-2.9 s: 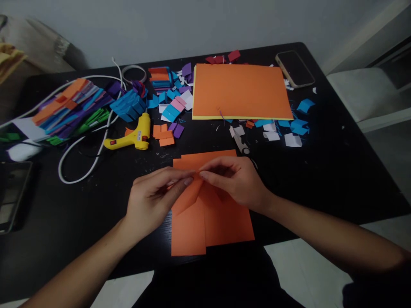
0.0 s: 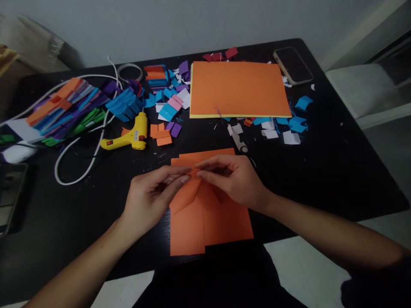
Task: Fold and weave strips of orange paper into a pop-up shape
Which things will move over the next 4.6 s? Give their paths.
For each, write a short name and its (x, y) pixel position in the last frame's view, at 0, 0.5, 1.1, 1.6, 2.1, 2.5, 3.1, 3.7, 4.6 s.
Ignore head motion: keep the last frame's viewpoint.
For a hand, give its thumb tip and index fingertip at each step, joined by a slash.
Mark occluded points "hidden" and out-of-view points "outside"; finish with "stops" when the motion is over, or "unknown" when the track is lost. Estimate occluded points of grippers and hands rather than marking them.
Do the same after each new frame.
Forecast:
left hand: (187, 179)/(190, 173) (187, 180)/(191, 174) (187, 177)/(188, 172) (183, 177)/(186, 168) (179, 187)/(199, 184) (180, 199)/(200, 205) (182, 201)/(201, 208) (175, 205)/(186, 213) (179, 186)/(182, 181)
right hand: (196, 176)/(194, 169) (200, 176)/(196, 168) (205, 177)/(195, 165) (199, 175)/(195, 166) (200, 180)/(198, 172) (203, 183)/(194, 172) (200, 185)/(197, 176) (202, 195)/(200, 187) (199, 199)/(195, 196)

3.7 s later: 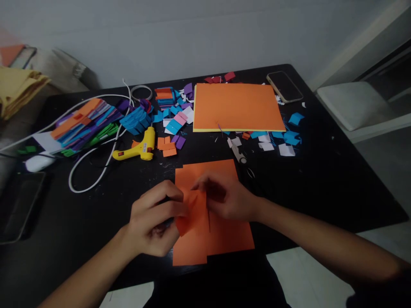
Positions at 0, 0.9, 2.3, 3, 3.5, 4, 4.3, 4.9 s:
left hand: (179, 212)/(189, 219) (184, 194)/(186, 189) (194, 202)/(194, 198) (190, 196)/(190, 195) (183, 200)/(193, 200) (191, 198)/(186, 197) (194, 190)/(187, 190) (194, 187)/(189, 186)
right hand: (204, 204)/(202, 196) (202, 206)/(198, 204) (204, 201)/(200, 194) (199, 199)/(203, 188) (207, 205)/(204, 203) (200, 198)/(199, 190) (199, 194)/(196, 183) (199, 200)/(198, 182)

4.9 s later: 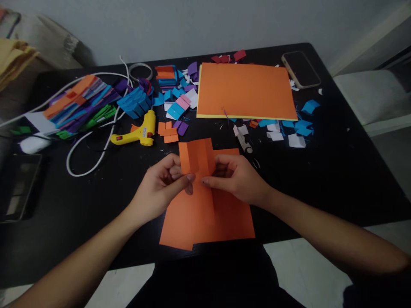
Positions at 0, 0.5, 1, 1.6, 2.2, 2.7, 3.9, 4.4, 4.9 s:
left hand: (196, 176)/(191, 174) (199, 180)/(191, 170) (198, 179)/(189, 169) (198, 179)/(191, 169) (198, 180)/(201, 168) (199, 179)/(200, 173) (185, 177)/(189, 173) (182, 169)/(190, 158) (196, 174)/(189, 181)
right hand: (201, 188)/(200, 171) (201, 185)/(200, 169) (201, 179)/(200, 162) (201, 186)/(201, 162) (201, 184)/(201, 170) (198, 187)/(198, 177) (206, 170)/(212, 168) (199, 179)/(207, 181) (201, 171)/(202, 178)

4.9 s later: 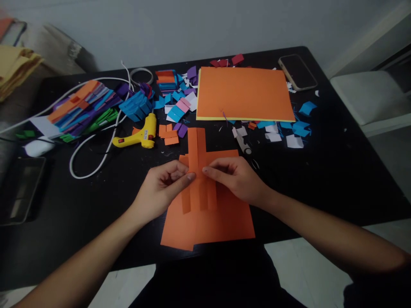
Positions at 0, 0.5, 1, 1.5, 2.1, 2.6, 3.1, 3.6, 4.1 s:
left hand: (196, 175)/(189, 182) (194, 172)/(188, 181) (193, 171)/(189, 179) (197, 176)/(200, 179) (190, 170)/(177, 146) (193, 184)/(198, 172) (192, 177)/(192, 172) (188, 177)/(191, 179) (194, 184)/(195, 187)
right hand: (200, 172)/(202, 179) (200, 174)/(202, 179) (199, 174)/(202, 175) (199, 179)/(200, 173) (200, 182)/(202, 175) (201, 186)/(200, 166) (204, 174)/(203, 166) (204, 176)/(200, 171) (200, 182)/(201, 178)

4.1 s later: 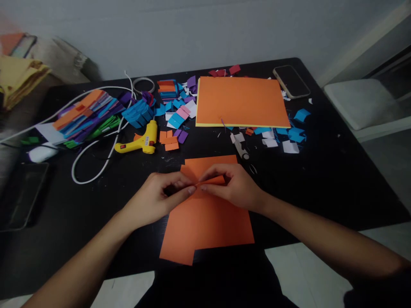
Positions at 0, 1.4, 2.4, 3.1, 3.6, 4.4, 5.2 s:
left hand: (194, 189)/(194, 192) (198, 187)/(195, 184) (187, 177)/(185, 173) (183, 182)/(188, 183) (181, 181)/(192, 176) (188, 175)/(184, 183) (195, 182)/(190, 183)
right hand: (199, 187)/(200, 183) (199, 181)/(202, 178) (201, 187)/(204, 182) (202, 192)/(204, 184) (197, 192)/(197, 195) (197, 189)/(199, 193) (197, 186)/(200, 183)

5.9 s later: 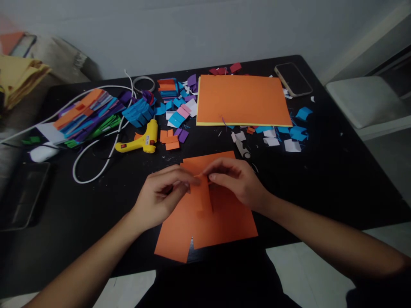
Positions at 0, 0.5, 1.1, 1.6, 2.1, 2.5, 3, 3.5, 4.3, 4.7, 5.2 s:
left hand: (188, 182)/(201, 185) (195, 185)/(193, 184) (200, 188)/(196, 190) (201, 189)/(198, 187) (202, 189)/(198, 193) (202, 190)/(199, 192) (199, 185)/(196, 189) (196, 181)/(197, 182) (193, 179)/(195, 181) (195, 180)/(197, 182) (193, 177)/(193, 181)
right hand: (207, 177)/(204, 174) (201, 183)/(201, 177) (200, 184)/(198, 182) (200, 183)/(200, 184) (203, 175)/(203, 176) (201, 177)/(200, 180) (203, 174)/(202, 176) (201, 182)/(199, 182) (201, 184)/(202, 180) stops

